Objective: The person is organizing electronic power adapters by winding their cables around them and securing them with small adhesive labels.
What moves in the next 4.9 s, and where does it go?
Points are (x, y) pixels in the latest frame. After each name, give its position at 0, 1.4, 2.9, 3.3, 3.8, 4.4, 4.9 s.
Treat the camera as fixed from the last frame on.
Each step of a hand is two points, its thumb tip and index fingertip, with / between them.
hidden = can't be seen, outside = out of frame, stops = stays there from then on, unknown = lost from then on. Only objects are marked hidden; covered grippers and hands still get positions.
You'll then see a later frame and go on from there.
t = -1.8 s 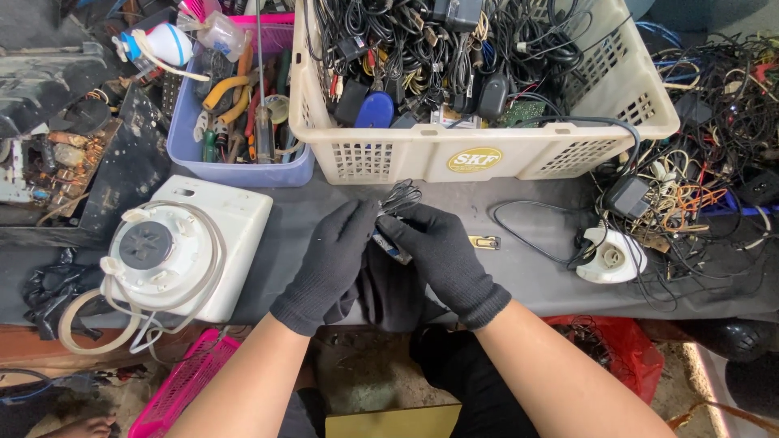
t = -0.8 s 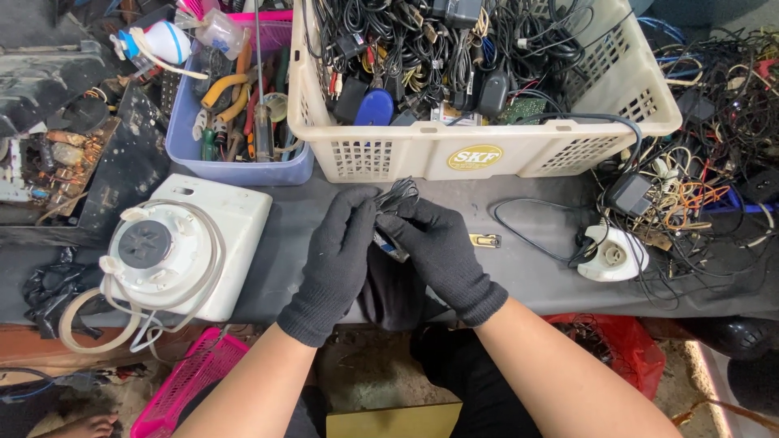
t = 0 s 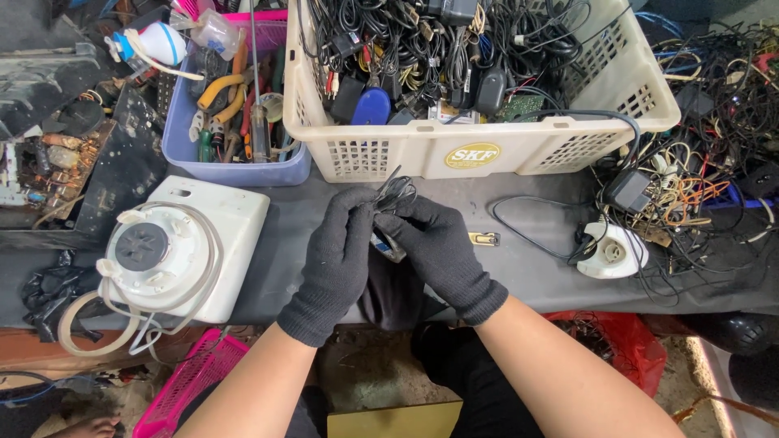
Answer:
black power adapter with bundled cable: (389, 204) (384, 223) (371, 225) (371, 225) (374, 227) (360, 240) (355, 243)
thin tape roll with blue and white core: (386, 247) (381, 253) (376, 200) (378, 196) (386, 200) (371, 210) (361, 211)
left hand: (363, 206)/(369, 187) (377, 213)/(380, 208) (368, 230)/(363, 212) (371, 231)/(358, 218) (374, 238)/(367, 221) (367, 211)/(366, 221) (360, 224)/(366, 231)
right hand: (374, 211)/(372, 206) (382, 225)/(375, 210) (382, 225)/(384, 216) (378, 225)/(385, 219) (384, 216)/(396, 240) (362, 230)/(375, 244) (352, 246)/(361, 243)

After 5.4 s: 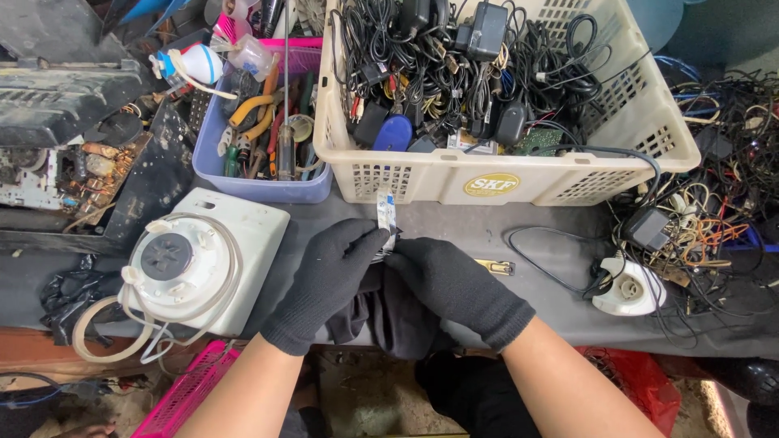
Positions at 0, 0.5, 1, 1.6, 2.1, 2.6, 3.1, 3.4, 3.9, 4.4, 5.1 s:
black power adapter with bundled cable: (385, 251) (395, 245) (400, 240) (397, 226) (392, 229) (388, 232) (382, 240) (381, 245) (387, 234) (390, 244) (441, 251)
thin tape roll with blue and white core: (386, 219) (399, 207) (395, 203) (397, 246) (401, 270) (392, 270) (392, 278) (391, 276) (403, 273) (403, 288) (448, 299)
left hand: (384, 232)/(386, 232) (401, 238)/(403, 234) (392, 235)/(396, 228) (392, 261)/(402, 245) (385, 258)/(410, 254) (399, 257)/(401, 255) (409, 258)/(397, 261) (402, 251)/(387, 260) (380, 240)/(386, 228) (397, 251)/(404, 227) (435, 252)/(434, 243)
right hand: (382, 254)/(385, 261) (397, 235)/(389, 234) (400, 237)/(395, 233) (413, 223)/(408, 220) (413, 233)/(397, 229) (406, 233)/(393, 233) (394, 235)/(385, 234) (398, 239)/(385, 244) (414, 228)/(402, 238) (401, 239)/(397, 243) (443, 263)/(440, 215)

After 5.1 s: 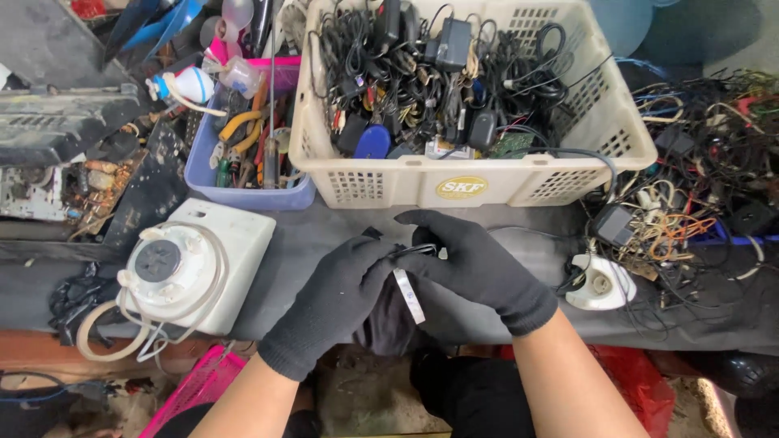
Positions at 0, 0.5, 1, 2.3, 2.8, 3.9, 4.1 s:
black power adapter with bundled cable: (402, 252) (540, 95) (519, 97) (483, 156) stops
thin tape roll with blue and white core: (409, 296) (521, 145) (505, 160) (474, 209) stops
yellow utility knife: (460, 265) (460, 265) (460, 265) (460, 265) (460, 265) (434, 266) (434, 263)
left hand: (395, 253)/(398, 244) (512, 87)/(520, 88) (504, 95)/(497, 90) (482, 164)/(482, 144) (480, 177)/(477, 152) (483, 168)/(472, 148) (484, 168)/(475, 151)
right hand: (401, 262)/(400, 219) (557, 196)/(615, 164) (476, 199)/(497, 168) (451, 229)/(458, 218) (464, 262)/(489, 226) (424, 281)/(442, 278) (430, 282)/(437, 267)

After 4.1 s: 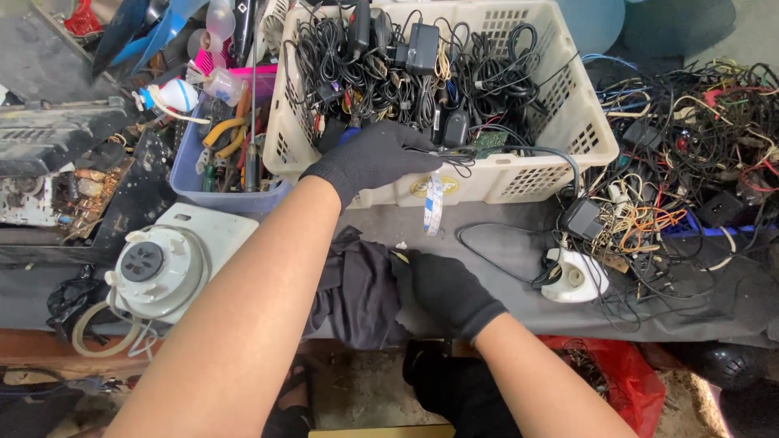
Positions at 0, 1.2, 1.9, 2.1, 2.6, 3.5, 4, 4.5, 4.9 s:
black power adapter with bundled cable: (443, 156) (444, 155) (442, 154) (443, 155) (445, 154) (445, 139) (431, 138) (422, 132) (433, 135)
yellow utility knife: (400, 257) (447, 173) (447, 173) (452, 174) (446, 173) (437, 270) (437, 256) (429, 255) (429, 255)
left hand: (440, 164)/(435, 148) (438, 151)/(436, 142) (439, 148)/(438, 144) (438, 150)/(438, 145) (444, 149)/(442, 147) (439, 137)/(430, 141) (428, 121)/(426, 128) (414, 119)/(421, 117) (423, 128)/(429, 128)
right hand: (400, 276)/(409, 260) (456, 188)/(448, 167) (457, 183)/(456, 167) (461, 186)/(462, 167) (455, 182)/(452, 168) (435, 268)/(446, 287) (437, 246)/(441, 242) (454, 150)/(476, 127) (441, 144)/(442, 137)

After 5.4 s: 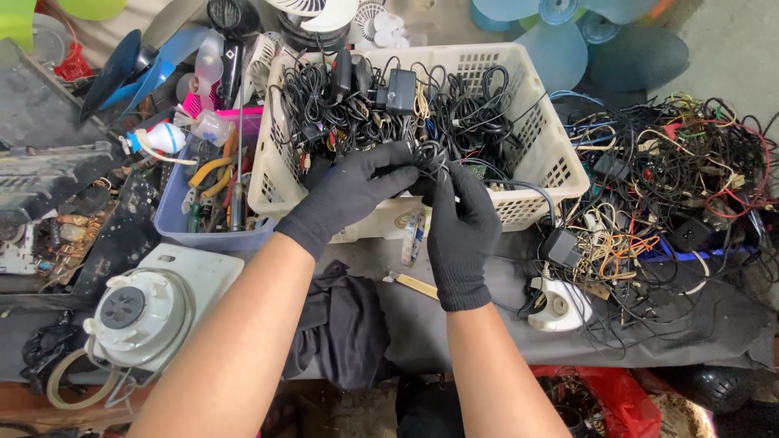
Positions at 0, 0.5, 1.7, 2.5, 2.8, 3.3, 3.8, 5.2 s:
black power adapter with bundled cable: (424, 164) (380, 126) (311, 62) (277, 44) (289, 60) (299, 79) (306, 72) (275, 61)
left hand: (421, 172)/(428, 154) (371, 132)/(376, 119) (322, 88)/(302, 56) (279, 66)/(275, 46) (272, 84)/(284, 72) (281, 115)/(308, 94) (329, 95)/(324, 58) (265, 34)/(268, 81)
right hand: (451, 172)/(446, 160) (408, 190)/(419, 156) (420, 201)/(415, 178) (419, 202)/(411, 181) (418, 201)/(410, 181) (419, 201)/(410, 183) (414, 202)/(405, 183) (410, 203)/(400, 187)

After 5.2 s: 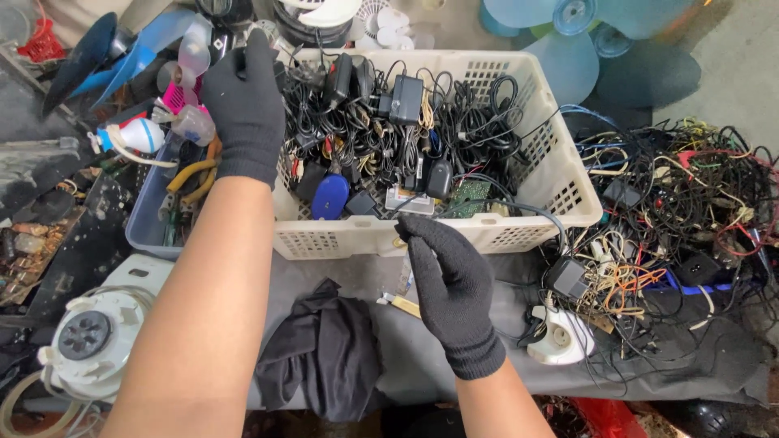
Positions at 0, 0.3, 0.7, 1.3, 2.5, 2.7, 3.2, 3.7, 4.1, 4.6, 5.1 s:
black power adapter with bundled cable: (265, 67) (264, 57) (292, 51) (290, 73) (298, 89) stops
black power adapter with loose cable: (567, 277) (567, 277) (567, 277) (567, 277) (567, 277) (567, 277) (570, 285) (573, 292) (578, 292) (622, 292) (472, 365)
left hand: (255, 36)/(257, 88) (264, 14)/(234, 69) (306, 10)/(281, 16) (304, 69)/(277, 41) (285, 146)/(274, 111) (248, 248)/(243, 227) (360, 331)/(370, 321) (438, 393)/(449, 387) (416, 380)/(427, 372) (419, 383)/(410, 389) (419, 398)/(406, 307)
right hand: (417, 243)/(406, 223) (421, 242)/(409, 223) (427, 243)/(416, 224) (427, 246)/(417, 225) (446, 236)/(439, 220) (473, 231)/(451, 221) (543, 257)/(547, 241) (551, 293)/(573, 289) (562, 295)/(572, 293) (617, 298)/(626, 279) (463, 348)/(476, 324)

